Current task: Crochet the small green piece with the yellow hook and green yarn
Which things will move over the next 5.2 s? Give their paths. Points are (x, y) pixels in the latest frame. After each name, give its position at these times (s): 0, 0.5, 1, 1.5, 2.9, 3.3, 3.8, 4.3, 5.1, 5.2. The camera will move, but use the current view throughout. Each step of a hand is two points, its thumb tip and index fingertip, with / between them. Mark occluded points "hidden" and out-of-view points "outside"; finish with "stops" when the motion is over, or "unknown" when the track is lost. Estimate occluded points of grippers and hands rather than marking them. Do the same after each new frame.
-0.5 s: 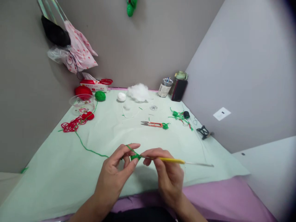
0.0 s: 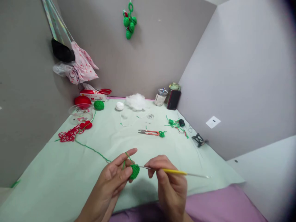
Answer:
yellow crochet hook: (173, 171) (169, 179) (167, 164) (155, 184) (160, 158) (160, 155) (154, 189) (160, 192) (168, 193) (165, 189)
small green crochet piece: (134, 171) (128, 165) (131, 171) (136, 171) (138, 170) (136, 170) (133, 165) (135, 166) (138, 172) (138, 171)
left hand: (135, 163)/(136, 150) (131, 165)/(131, 157) (133, 163)/(133, 150) (138, 162)/(138, 151) (140, 166)/(139, 153) (138, 166)/(137, 153) (136, 168)/(135, 156) (135, 170)/(134, 156) (135, 169)/(138, 157) (135, 169)/(139, 156)
right hand: (158, 168)/(147, 167) (152, 173)/(143, 172) (157, 164)/(148, 167) (143, 172)/(137, 164) (150, 157)/(146, 160) (152, 156)/(147, 161) (139, 174)/(132, 171) (144, 177)/(135, 172) (149, 180)/(138, 179) (148, 179)/(138, 178)

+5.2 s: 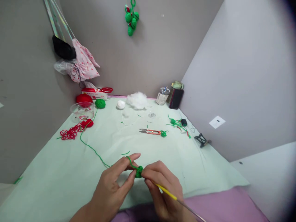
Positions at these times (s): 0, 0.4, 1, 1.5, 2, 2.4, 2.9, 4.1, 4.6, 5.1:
yellow crochet hook: (167, 192) (151, 215) (159, 220) (174, 182) (165, 176) (166, 189) (166, 187) (167, 192) (170, 174) (162, 174)
small green crochet piece: (139, 171) (139, 172) (139, 179) (139, 185) (134, 164) (135, 165) (134, 179) (139, 175) (138, 175) (139, 171)
green yarn strand: (86, 144) (85, 144) (85, 144) (84, 145) (87, 145) (88, 145) (83, 144) (90, 146) (92, 146) (93, 147)
left hand: (136, 169)/(140, 156) (136, 168)/(140, 161) (139, 170)/(142, 163) (139, 175)/(143, 164) (128, 157)/(139, 154) (138, 168)/(142, 156) (136, 170)/(138, 151) (140, 170)/(132, 146) (141, 172)/(133, 144) (142, 168)/(139, 146)
right hand: (149, 180)/(138, 179) (144, 188)/(134, 182) (147, 195)/(138, 194) (154, 181)/(145, 184) (147, 169)/(140, 168) (147, 175)/(139, 170) (145, 179)/(136, 177) (148, 181)/(141, 176) (155, 171)/(148, 170) (147, 168)/(141, 167)

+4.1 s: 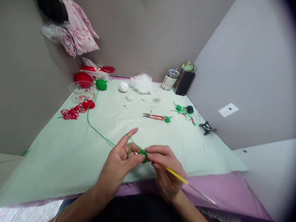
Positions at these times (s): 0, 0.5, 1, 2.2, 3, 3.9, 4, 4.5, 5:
yellow crochet hook: (176, 175) (179, 157) (169, 157) (164, 137) (167, 183) (170, 148) (171, 149) (164, 141) (158, 137)
small green crochet piece: (144, 156) (142, 155) (143, 152) (141, 148) (137, 147) (143, 153) (143, 152) (144, 153) (145, 148)
green yarn strand: (91, 125) (93, 125) (94, 126) (98, 122) (99, 122) (101, 124) (102, 124) (106, 121) (104, 119)
left hand: (146, 151)/(136, 128) (146, 153)/(137, 126) (147, 150)/(144, 129) (144, 148)/(142, 133) (140, 146)/(142, 139) (147, 149)/(146, 135) (147, 148)/(145, 131) (148, 149)/(149, 137) (150, 152)/(147, 132)
right hand: (154, 162)/(147, 157) (161, 153)/(154, 152) (153, 150)/(147, 148) (159, 135)/(153, 140) (146, 162)/(139, 156) (156, 145)/(149, 147) (155, 147)/(147, 146) (159, 141)/(153, 144) (156, 134)/(150, 135)

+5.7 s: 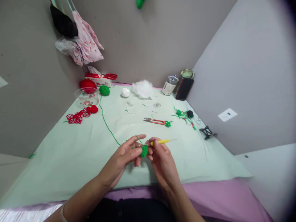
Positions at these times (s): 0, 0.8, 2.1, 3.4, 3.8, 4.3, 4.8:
yellow crochet hook: (159, 142) (167, 149) (172, 174) (179, 153) (167, 145) (175, 156) (169, 171)
small green crochet piece: (144, 151) (145, 154) (141, 154) (138, 150) (143, 154) (139, 153) (146, 157)
green yarn strand: (105, 121) (107, 124) (110, 125) (117, 121) (116, 122) (116, 122) (118, 123)
left hand: (145, 146)/(147, 136) (150, 151)/(145, 131) (144, 155)/(146, 153) (143, 146)/(145, 137) (145, 151)/(146, 141) (143, 152)/(145, 142) (148, 152)/(147, 139)
right hand: (155, 139)/(149, 140) (153, 147)/(148, 146) (155, 159)/(146, 158) (161, 149)/(155, 148) (160, 144)/(154, 146) (158, 152)/(150, 151) (152, 159)/(147, 154)

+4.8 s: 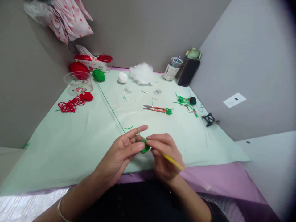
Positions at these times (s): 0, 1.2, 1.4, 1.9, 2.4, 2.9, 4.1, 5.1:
yellow crochet hook: (171, 160) (169, 134) (169, 131) (178, 145) (182, 142) (180, 143) (170, 135) (179, 138)
small green crochet piece: (145, 146) (143, 144) (141, 143) (138, 142) (140, 142) (139, 140) (144, 145) (140, 142)
left hand: (147, 140)/(147, 126) (144, 139)/(147, 129) (145, 143)/(146, 129) (142, 141)/(145, 132) (145, 138)/(144, 124) (142, 135)/(147, 128) (144, 139)/(148, 129) (145, 144)/(147, 132)
right hand: (151, 148)/(146, 142) (162, 132)/(153, 135) (163, 129)/(155, 135) (160, 141)/(151, 141) (163, 139)/(155, 138) (160, 139)/(153, 136) (158, 135)/(152, 135) (163, 137)/(154, 139)

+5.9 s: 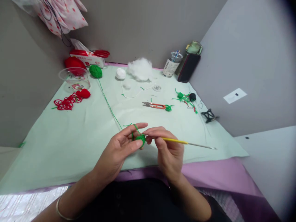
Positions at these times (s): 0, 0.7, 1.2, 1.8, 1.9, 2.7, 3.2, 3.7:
yellow crochet hook: (174, 141) (171, 135) (173, 130) (180, 147) (181, 137) (171, 134) (176, 132) (154, 171)
left hand: (146, 139)/(147, 125) (144, 138)/(146, 123) (143, 141)/(144, 124) (142, 136)/(144, 123) (141, 135)/(144, 123) (145, 138)/(148, 126) (144, 141)/(145, 127) (146, 139)/(144, 123)
right hand: (156, 136)/(149, 135) (158, 133)/(151, 134) (163, 130)/(155, 133) (157, 141)/(150, 137) (164, 135)/(155, 134) (156, 132)/(149, 131) (163, 132)/(154, 135) (143, 148)/(138, 144)

